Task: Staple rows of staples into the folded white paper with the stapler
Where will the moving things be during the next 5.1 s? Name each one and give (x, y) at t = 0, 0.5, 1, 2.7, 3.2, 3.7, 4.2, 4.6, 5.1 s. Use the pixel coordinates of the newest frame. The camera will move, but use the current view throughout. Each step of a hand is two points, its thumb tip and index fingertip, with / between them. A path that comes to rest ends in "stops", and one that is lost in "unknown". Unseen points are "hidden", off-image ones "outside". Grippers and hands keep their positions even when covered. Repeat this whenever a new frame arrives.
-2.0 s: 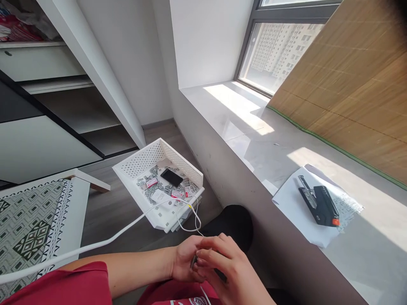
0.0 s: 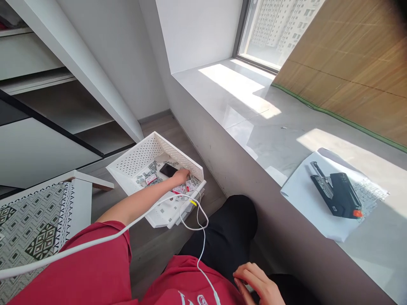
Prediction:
black stapler with orange button: (339, 194) (339, 194) (339, 194) (339, 194) (350, 188) (362, 196) stops

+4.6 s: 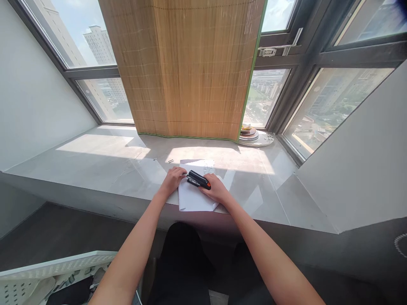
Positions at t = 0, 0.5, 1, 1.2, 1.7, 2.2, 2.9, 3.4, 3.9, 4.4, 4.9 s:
silver staple strip: (170, 161) (170, 161) (170, 161) (170, 161) (170, 161) (170, 161) (173, 160) (185, 152) (191, 151) stops
left hand: (184, 175)/(187, 175) (184, 175)/(189, 176) (183, 176)/(185, 175) (183, 176)/(184, 172) (183, 175)/(183, 173) (189, 185)/(190, 174) (172, 165)/(175, 162) (181, 155)/(186, 156) (188, 153)/(192, 152) (177, 165)/(184, 166) (170, 167)/(177, 165)
right hand: (201, 188)/(203, 184) (201, 188)/(202, 185) (201, 187)/(204, 185) (201, 187)/(205, 185) (202, 187)/(204, 185) (200, 186)/(203, 184) (201, 186)/(202, 184) (201, 187)/(203, 184) (201, 187)/(203, 184) (208, 176)/(204, 177) (198, 182)/(192, 175)

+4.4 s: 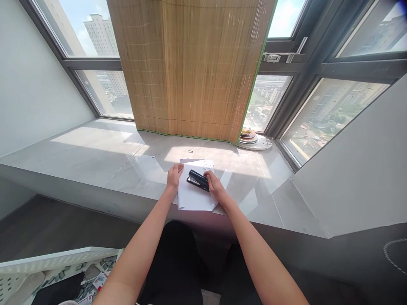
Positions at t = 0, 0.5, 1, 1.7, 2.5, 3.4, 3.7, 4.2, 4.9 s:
black stapler with orange button: (198, 180) (193, 177) (192, 173) (196, 177) (200, 181) (200, 181) (200, 181) (200, 181) (200, 178)
silver staple strip: hidden hidden (169, 178) hidden hidden hidden (241, 159) stops
silver staple strip: (190, 152) (190, 152) (190, 152) (190, 152) (189, 150) (181, 156) (181, 158) (182, 163) (188, 169)
left hand: (176, 164)/(183, 165) (168, 165)/(176, 164) (166, 167)/(168, 165) (178, 161)/(186, 167) (186, 150)/(188, 148) (181, 148)/(184, 148) (183, 149)/(186, 150) (183, 156)/(182, 156) (187, 169)/(191, 168)
right hand: (207, 176)/(203, 177) (196, 182)/(191, 175) (196, 180)/(189, 171) (183, 181)/(180, 182) (252, 177)/(250, 177) (244, 164)/(239, 162) (244, 163)/(240, 161) (236, 162)/(234, 160) (201, 183)/(200, 177)

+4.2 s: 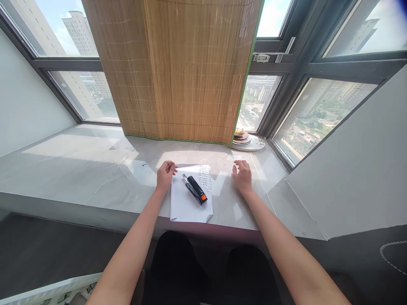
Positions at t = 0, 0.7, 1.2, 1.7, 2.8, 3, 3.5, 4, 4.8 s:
black stapler with orange button: (196, 190) (195, 186) (196, 190) (197, 190) (205, 194) (231, 202) (207, 198) stops
folded white paper: (191, 194) (191, 194) (191, 194) (191, 194) (199, 198) (224, 206) (196, 201) stops
silver staple strip: (214, 162) (176, 159) stops
silver staple strip: (175, 170) (182, 178) hidden hidden hidden hidden hidden hidden hidden
left hand: (175, 164)/(174, 163) (181, 178)/(185, 176) (184, 184)/(188, 184) (186, 186)/(188, 186) (182, 186)/(185, 180) (183, 188)/(187, 185) (165, 182)/(166, 177) (139, 182)/(138, 178) (138, 182)/(140, 181)
right hand: (232, 167)/(230, 165) (196, 193)/(195, 185) (198, 194)/(195, 187) (199, 193)/(196, 186) (207, 197)/(204, 189) (229, 202)/(227, 194) (236, 174)/(239, 165) (187, 169)/(196, 159) (196, 171)/(204, 160)

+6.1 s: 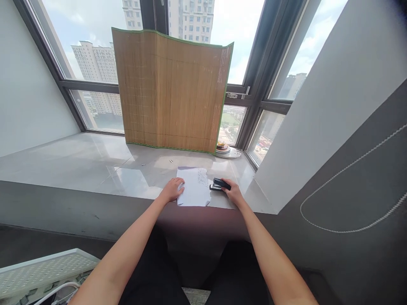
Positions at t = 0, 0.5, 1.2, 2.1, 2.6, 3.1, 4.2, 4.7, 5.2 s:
black stapler with orange button: (220, 185) (214, 183) (213, 181) (212, 181) (212, 182) (219, 179) (198, 182) (188, 179) (186, 177)
left hand: (183, 187)/(185, 184) (195, 187)/(198, 184) (209, 196)/(213, 188) (209, 196)/(213, 189) (209, 196)/(213, 189) (209, 195)/(209, 186) (179, 174)/(183, 175) (164, 174)/(174, 171) (162, 176)/(171, 170)
right hand: (222, 187)/(219, 179) (216, 183)/(211, 176) (216, 182)/(210, 174) (214, 182)/(209, 175) (215, 184)/(207, 179) (223, 181)/(222, 174) (207, 178)/(206, 176) (191, 182)/(187, 178) (189, 181)/(187, 176)

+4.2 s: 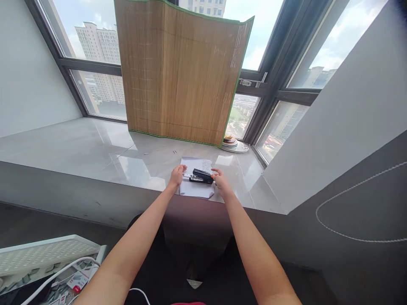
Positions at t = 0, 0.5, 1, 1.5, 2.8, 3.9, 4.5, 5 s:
black stapler with orange button: (202, 176) (193, 172) (190, 169) (200, 175) stops
silver staple strip: hidden hidden hidden (172, 172) (226, 159) stops
left hand: (182, 166)/(187, 168) (166, 165)/(177, 163) (164, 167)/(174, 161) (166, 164)/(177, 163) (173, 155)/(176, 151) (187, 169)/(188, 168) (189, 173)/(190, 173) (189, 173)/(190, 173)
right hand: (212, 172)/(210, 170) (195, 175)/(190, 171) (193, 174)/(190, 169) (173, 174)/(170, 174) (226, 169)/(223, 169) (198, 179)/(197, 171) stops

